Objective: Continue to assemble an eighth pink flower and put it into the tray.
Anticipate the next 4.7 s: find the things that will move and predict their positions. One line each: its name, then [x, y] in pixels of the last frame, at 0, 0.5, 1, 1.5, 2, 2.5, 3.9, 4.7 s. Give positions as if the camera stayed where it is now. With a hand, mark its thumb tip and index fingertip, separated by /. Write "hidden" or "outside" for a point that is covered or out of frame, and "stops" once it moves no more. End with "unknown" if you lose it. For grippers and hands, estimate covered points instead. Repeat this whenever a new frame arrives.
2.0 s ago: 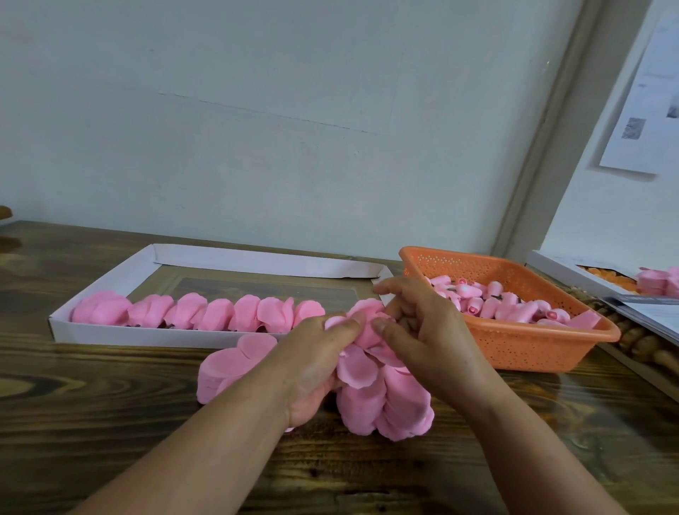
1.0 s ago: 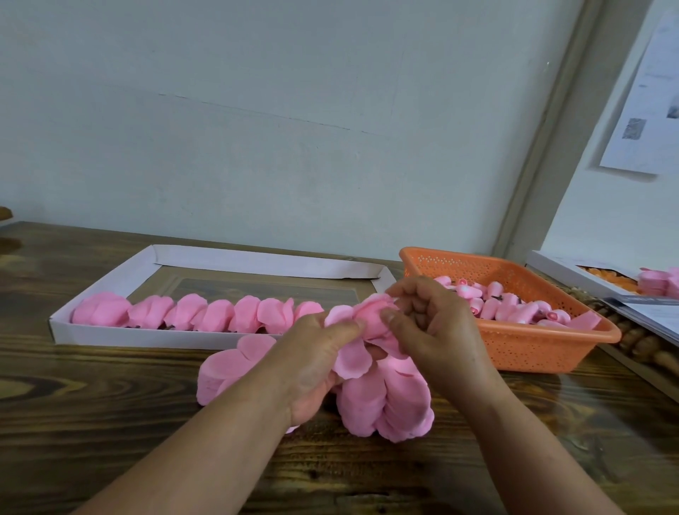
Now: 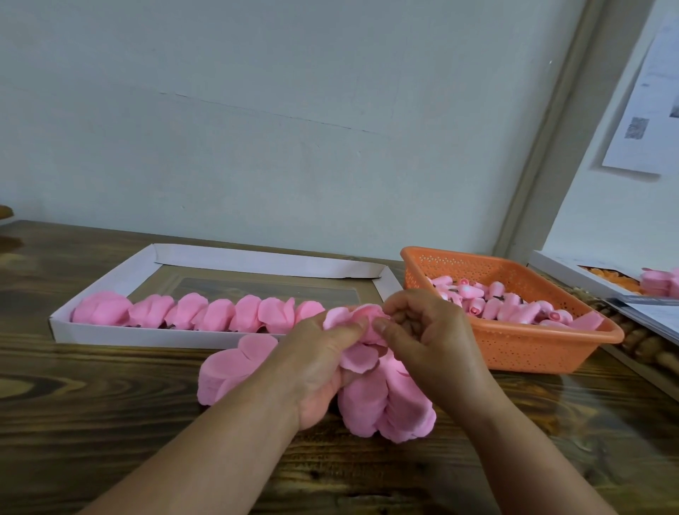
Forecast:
pink fabric flower: [361, 333] [362, 334] [356, 337] [363, 313] [357, 325] [366, 332] [364, 338] [372, 317]
left hand: [369, 319]/[381, 314] [376, 314]/[389, 318] [372, 328]/[379, 326] [355, 322]/[368, 326] [350, 304]/[366, 318] [364, 313]/[384, 327] [344, 312]/[371, 335] [363, 309]/[374, 295]
right hand: [372, 321]/[375, 322] [372, 321]/[370, 320] [369, 333]/[371, 326] [386, 307]/[391, 312] [374, 315]/[374, 322] [370, 313]/[358, 299] [368, 316]/[367, 327] [382, 298]/[388, 310]

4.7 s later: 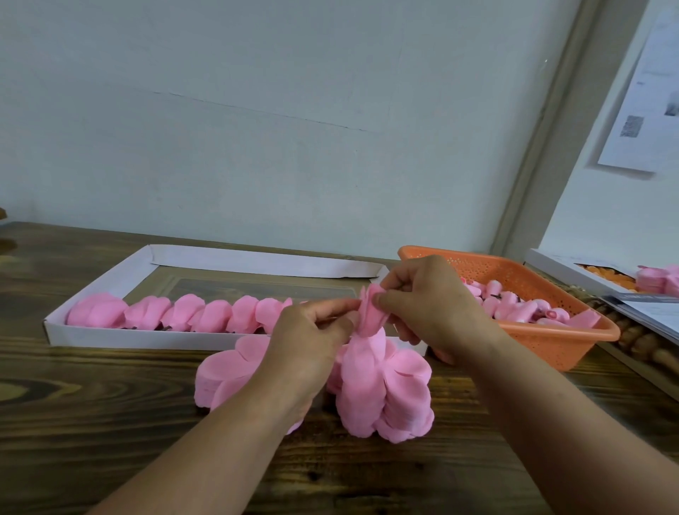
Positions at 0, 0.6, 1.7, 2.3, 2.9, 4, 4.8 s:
pink fabric flower: [370, 316] [366, 314] [383, 349] [387, 335] [383, 341] [379, 333] [382, 333]
left hand: [361, 309]/[372, 295] [356, 311]/[381, 311] [382, 337]/[402, 349] [364, 358]/[387, 345] [382, 331]/[382, 326] [368, 327]/[373, 315] [376, 327]/[399, 320]
right hand: [380, 298]/[386, 310] [371, 299]/[379, 308] [390, 341]/[357, 315] [395, 320]/[386, 315] [396, 328]/[381, 325] [388, 318]/[380, 313] [377, 313]/[372, 312]

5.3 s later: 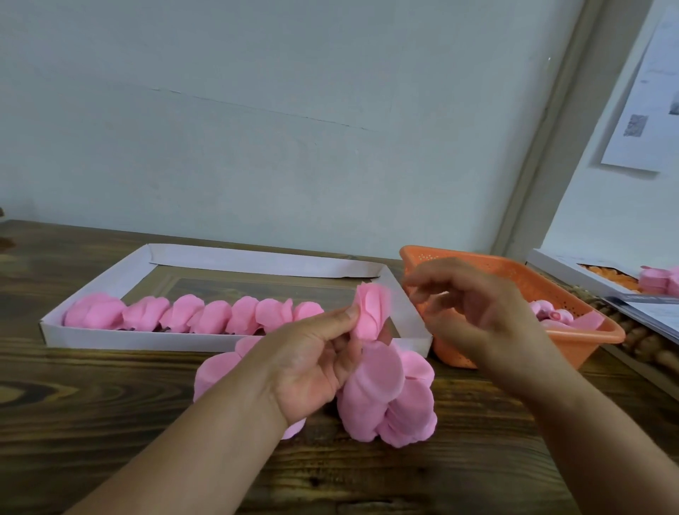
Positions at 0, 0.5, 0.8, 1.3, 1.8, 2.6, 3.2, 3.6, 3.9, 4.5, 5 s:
left hand: [366, 317]/[381, 315] [370, 317]/[386, 320] [369, 312]/[386, 312] [376, 318]/[393, 310] [371, 312]/[395, 311] [366, 320]/[388, 310] [384, 332]/[396, 314] [378, 331]/[391, 320] [369, 325]/[381, 320] [376, 327]/[394, 319] [380, 329]/[395, 315]
right hand: [425, 316]/[403, 284] [379, 330]/[372, 335] [372, 334]/[368, 327] [381, 321]/[375, 315] [365, 327]/[371, 321] [370, 315]/[381, 313] [370, 312]/[386, 317] [368, 309]/[373, 321] [398, 323]/[394, 314] [385, 332]/[383, 320] [385, 302]/[392, 322]

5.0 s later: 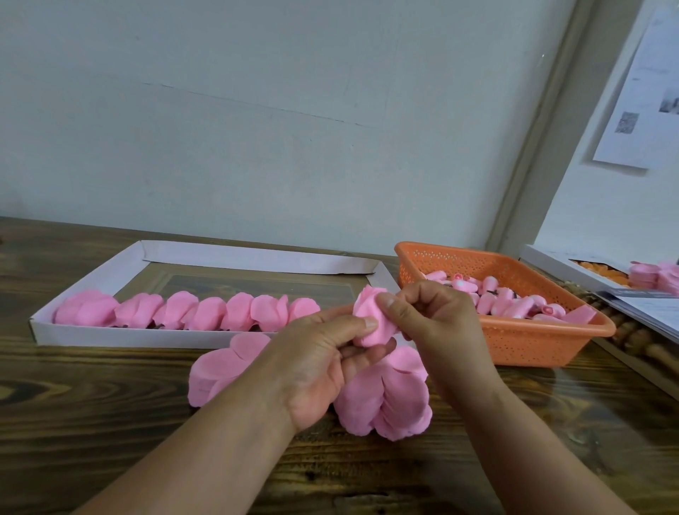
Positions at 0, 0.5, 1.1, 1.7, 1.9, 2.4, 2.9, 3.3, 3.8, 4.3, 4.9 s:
pink fabric flower: [373, 315] [370, 313] [369, 303] [368, 300] [366, 298] [359, 295] [366, 304] [373, 321] [380, 330] [378, 342] [376, 333]
left hand: [376, 324]/[391, 310] [372, 321]/[386, 311] [370, 313]/[383, 298] [368, 310]/[380, 295] [366, 306]/[378, 291] [369, 308]/[380, 296] [370, 316]/[378, 299] [377, 330]/[385, 312] [366, 324]/[396, 321] [376, 329]/[386, 329] [370, 313]/[389, 324]
right hand: [381, 296]/[387, 316] [380, 308]/[389, 316] [379, 324]/[385, 305] [373, 305]/[373, 308] [370, 301]/[371, 303] [374, 281]/[366, 299] [363, 303]/[359, 270] [371, 307]/[377, 303] [383, 317]/[390, 313] [378, 331]/[384, 325] [374, 311]/[386, 318]

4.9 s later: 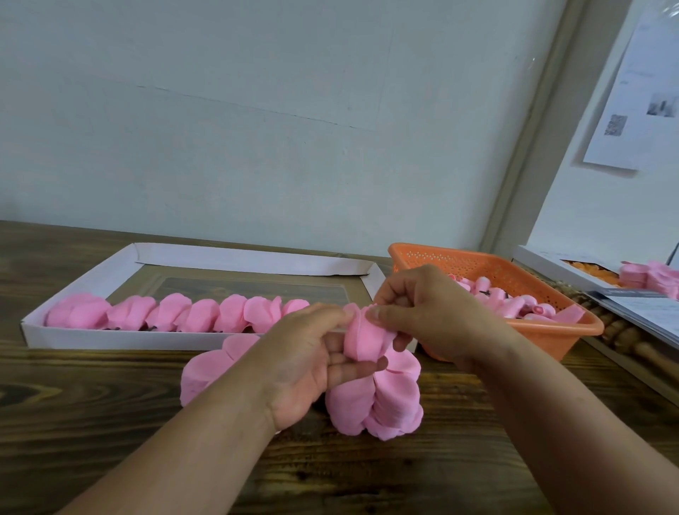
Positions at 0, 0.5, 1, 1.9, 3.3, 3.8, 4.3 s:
pink fabric flower: [367, 333] [361, 331] [368, 332] [364, 352] [367, 337] [354, 353] [342, 355]
left hand: [360, 314]/[380, 324] [371, 338]/[364, 317] [356, 339]/[369, 324] [366, 328]/[353, 327] [375, 340]/[370, 323] [394, 385]/[408, 371] [404, 353]/[374, 378]
right hand: [365, 311]/[377, 318] [364, 311]/[373, 318] [367, 317]/[383, 317] [363, 342]/[372, 338] [361, 318]/[366, 321] [352, 338]/[349, 339] [350, 319]/[340, 311]

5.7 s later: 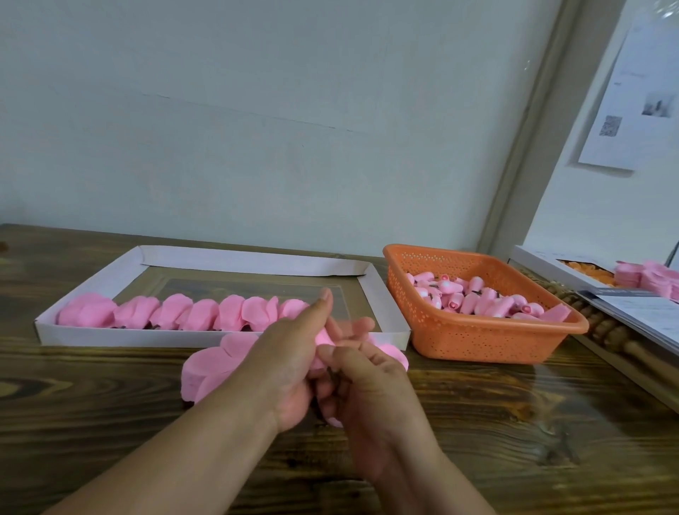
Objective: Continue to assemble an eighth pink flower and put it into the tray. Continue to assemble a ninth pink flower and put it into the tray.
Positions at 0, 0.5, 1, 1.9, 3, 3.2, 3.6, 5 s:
pink fabric flower: [323, 345] [299, 278] [341, 303] hidden hidden hidden hidden hidden
left hand: [330, 288]/[332, 337] [310, 242]/[325, 262] [350, 288]/[359, 293] [330, 304]/[333, 302] [325, 323]/[318, 319] [325, 317]/[328, 313] [332, 316]/[337, 310] [329, 335]/[337, 342]
right hand: [307, 358]/[312, 365] [409, 294]/[409, 297] [413, 307]/[410, 310] [410, 314]/[408, 317] [411, 315]/[407, 318] [412, 317]/[408, 319] [400, 324]/[397, 329] [392, 326]/[389, 333]

